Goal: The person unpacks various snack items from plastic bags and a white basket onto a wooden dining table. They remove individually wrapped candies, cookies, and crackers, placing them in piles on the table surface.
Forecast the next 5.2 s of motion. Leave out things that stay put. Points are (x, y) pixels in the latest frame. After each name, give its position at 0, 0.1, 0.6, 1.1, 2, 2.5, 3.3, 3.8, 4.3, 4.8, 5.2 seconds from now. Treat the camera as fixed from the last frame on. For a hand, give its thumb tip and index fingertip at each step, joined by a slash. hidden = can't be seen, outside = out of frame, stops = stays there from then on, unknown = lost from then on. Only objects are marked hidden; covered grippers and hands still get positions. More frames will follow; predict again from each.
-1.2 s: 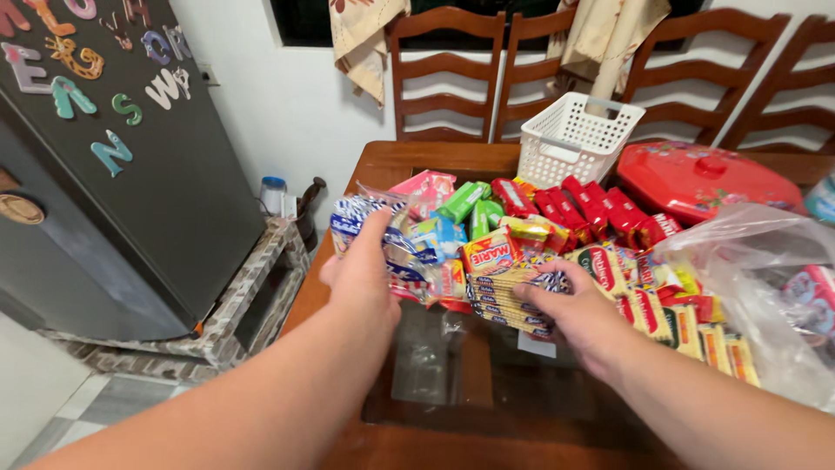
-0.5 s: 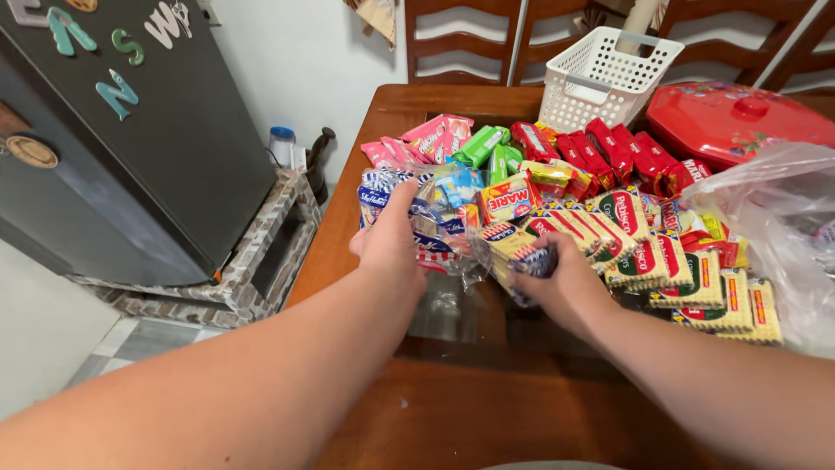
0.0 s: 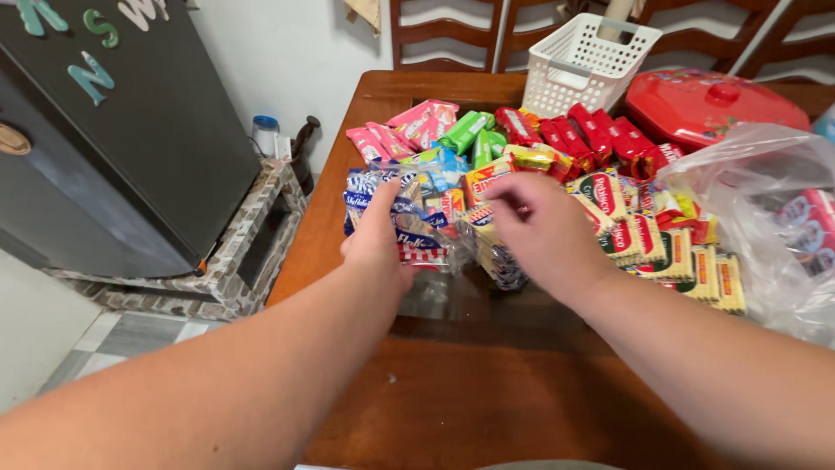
blue and clear SkyFlakes cracker bag: (403, 219) (409, 212) (484, 152) (481, 232) (459, 289) (448, 290) (445, 283) (447, 283) (457, 301) (459, 307) (458, 309)
left hand: (397, 180)/(376, 219) (404, 175)/(391, 204) (444, 78)/(485, 104) (472, 157)/(481, 173) (477, 265)/(459, 246) (447, 236)/(436, 237) (424, 240)/(423, 229) (425, 231)/(413, 231) (435, 252)/(432, 259) (440, 258)/(430, 268) (445, 261)/(429, 262)
right hand: (490, 217)/(490, 198) (476, 217)/(465, 198) (481, 175)/(501, 95) (474, 208)/(485, 155) (460, 289)/(463, 237) (444, 281)/(461, 235) (443, 278)/(457, 227) (456, 278)/(466, 229) (468, 308)/(461, 252) (482, 319)/(471, 270) (475, 313)/(453, 264)

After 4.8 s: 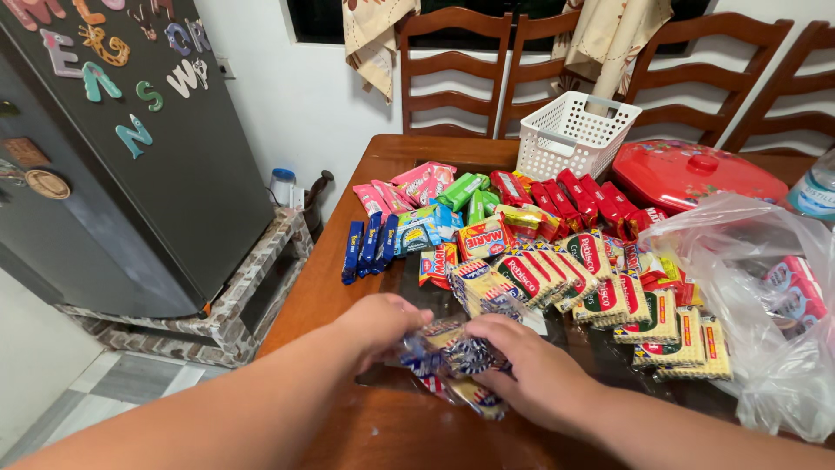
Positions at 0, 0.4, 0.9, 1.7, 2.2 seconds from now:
blue and clear SkyFlakes cracker bag: (455, 364) (455, 366) (463, 380) (460, 375) (464, 391)
left hand: (439, 315)/(429, 324) (444, 318)/(429, 318) (452, 329)/(433, 325) (396, 304)/(398, 311) (412, 321)/(420, 326)
right hand: (477, 377)/(467, 328) (471, 370)/(451, 321) (463, 367)/(445, 316) (467, 362)/(486, 358) (452, 369)/(458, 397)

